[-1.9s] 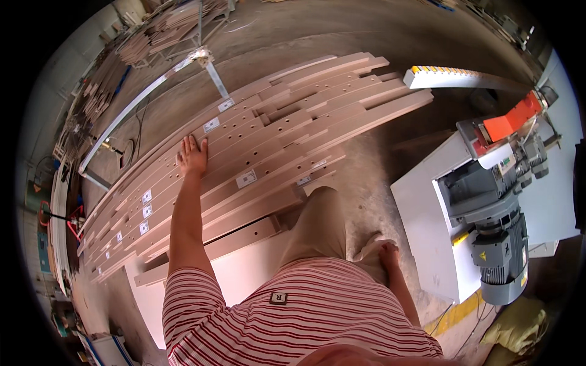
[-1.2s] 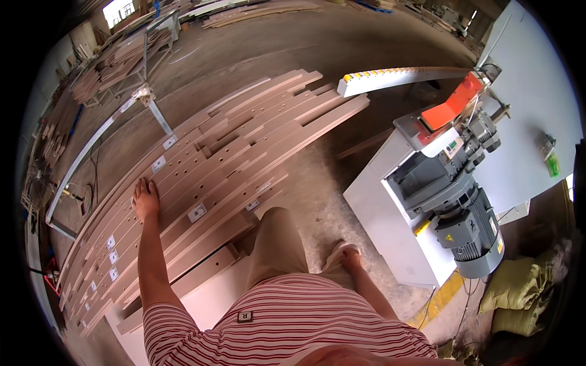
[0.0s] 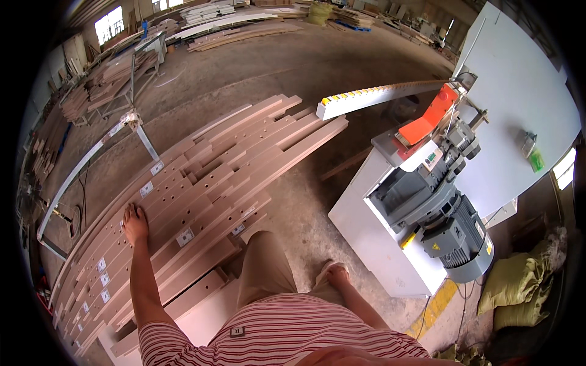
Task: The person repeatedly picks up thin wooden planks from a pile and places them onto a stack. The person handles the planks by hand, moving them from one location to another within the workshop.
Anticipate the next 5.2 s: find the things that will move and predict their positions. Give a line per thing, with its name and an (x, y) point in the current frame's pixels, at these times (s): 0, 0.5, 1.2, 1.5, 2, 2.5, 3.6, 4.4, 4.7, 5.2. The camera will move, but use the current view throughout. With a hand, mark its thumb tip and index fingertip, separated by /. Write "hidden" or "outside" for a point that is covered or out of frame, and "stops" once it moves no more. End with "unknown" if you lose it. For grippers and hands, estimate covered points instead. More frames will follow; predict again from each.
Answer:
long drilled wooden plank with label: hidden hidden hidden hidden hidden (405, 146) (377, 164) (293, 218) (195, 205) (153, 218)
right hand: (327, 273)/(329, 269) (325, 275)/(326, 271) (324, 276)/(324, 273) (327, 274)/(327, 269) (328, 274)/(329, 269) (327, 273)/(327, 273) (339, 201)/(338, 207) (374, 181)/(366, 179) (278, 184)/(266, 184) (322, 236)/(318, 238)

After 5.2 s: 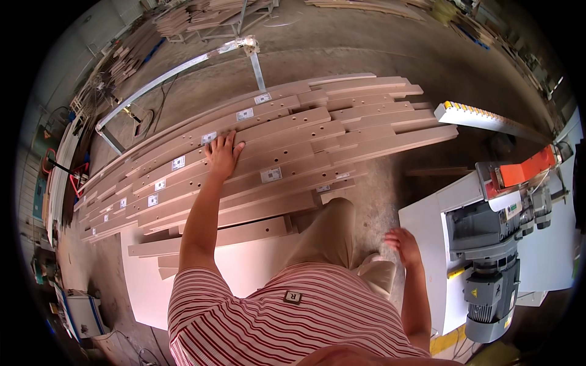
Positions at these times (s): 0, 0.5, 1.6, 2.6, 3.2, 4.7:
long drilled wooden plank with label: (240, 144) (231, 116) (222, 127) (229, 122) stops
left hand: (242, 145)/(233, 131) (238, 110)/(231, 103) (234, 129)/(221, 119) (229, 131)/(222, 122) stops
right hand: (396, 230)/(391, 230) (380, 266)/(375, 266) (376, 275)/(386, 267) unknown

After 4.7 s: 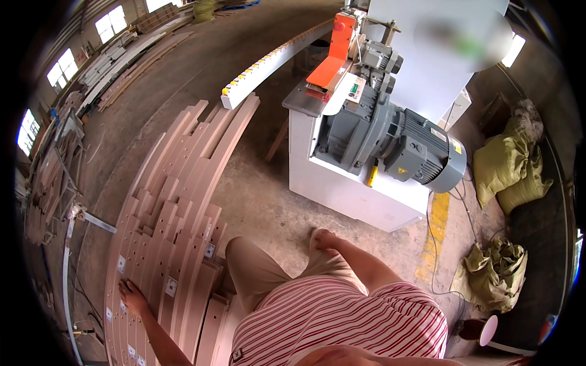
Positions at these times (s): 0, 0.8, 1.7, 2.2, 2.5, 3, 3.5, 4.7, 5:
thin wooden plank with label: (338, 80) (323, 96) (292, 138) (196, 211) (131, 272) (117, 302) (116, 303) (111, 302) (106, 295)
left hand: (128, 280)/(120, 278) (128, 283)/(120, 281) (224, 213)/(214, 199) (184, 291)/(168, 272) (147, 338)/(125, 326) (128, 282)/(120, 284) (121, 279)/(123, 288) (131, 285)/(123, 274) (121, 280)/(115, 266)
right hand: (315, 245)/(313, 238) (307, 121)/(305, 124) (249, 218)/(250, 220) (279, 241)/(276, 243) (280, 244)/(279, 247) (292, 243)/(292, 246) (286, 258)/(287, 260) (292, 259)/(293, 261) (294, 260)/(295, 262)

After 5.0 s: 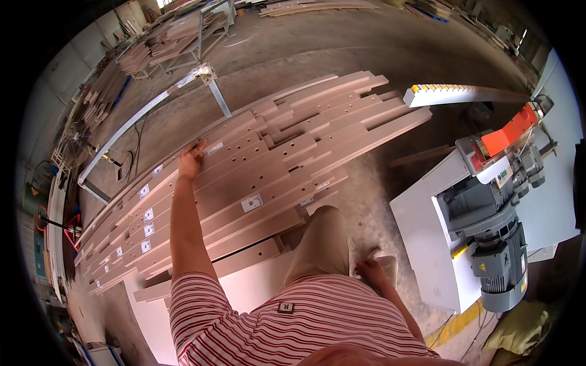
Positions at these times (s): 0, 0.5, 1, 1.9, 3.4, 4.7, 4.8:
long plain wooden plank with label: hidden hidden hidden hidden (500, 160) (468, 175) (467, 177)
left hand: (201, 154)/(206, 141) (208, 152)/(203, 140) (204, 162)/(193, 154) (205, 160)/(195, 154) (206, 161)/(197, 155) (380, 183)/(379, 172) (388, 187)/(385, 172)
right hand: (360, 264)/(358, 265) (362, 262)/(360, 265) (371, 270)/(374, 265) (368, 267)/(371, 264) (392, 241)/(390, 241) (410, 202)/(408, 205) (407, 204)/(403, 206)

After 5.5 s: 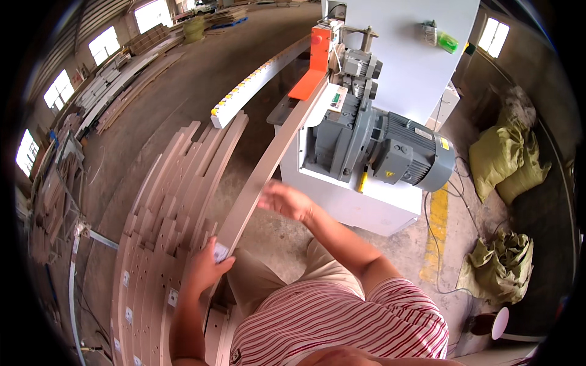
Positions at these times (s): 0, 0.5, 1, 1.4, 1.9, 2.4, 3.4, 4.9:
long plain wooden plank with label: (266, 165) (187, 234) (140, 305) (126, 308) (129, 304) stops
left hand: (231, 262)/(212, 237) (166, 323)/(149, 305) (139, 323)/(128, 322) (126, 323)/(118, 324) (122, 286)/(113, 286) (125, 290)/(116, 288) (126, 302)/(118, 298) (125, 301)/(118, 299)
right hand: (268, 186)/(263, 186) (201, 231)/(198, 231) (262, 237)/(260, 240) (291, 235)/(289, 237) (300, 240)/(299, 243) (319, 243)/(319, 245) (310, 252)/(313, 250) (308, 250)/(313, 250)

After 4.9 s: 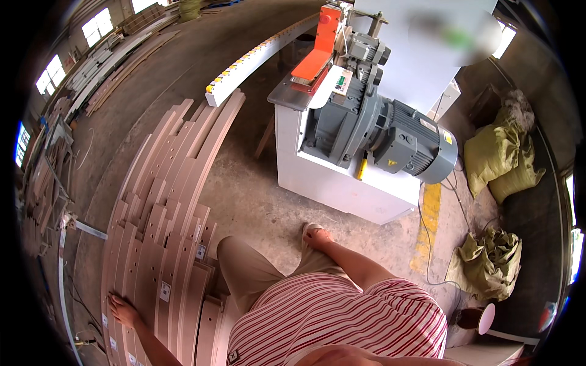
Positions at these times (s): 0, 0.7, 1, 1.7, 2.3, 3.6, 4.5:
drilled wooden plank with end label: hidden hidden hidden (322, 76) (308, 90) (246, 174) (128, 311)
left hand: (115, 296)/(108, 295) (116, 297)/(108, 294) (116, 297)/(109, 294) (117, 295)/(109, 292) (117, 297)/(109, 293) (202, 272)/(186, 242) (133, 306)/(120, 301)
right hand: (304, 237)/(308, 237) (305, 237)/(308, 236) (306, 237)/(308, 235) (308, 235)/(306, 235) (294, 114)/(291, 117) (275, 162)/(268, 164) (274, 218)/(272, 222)

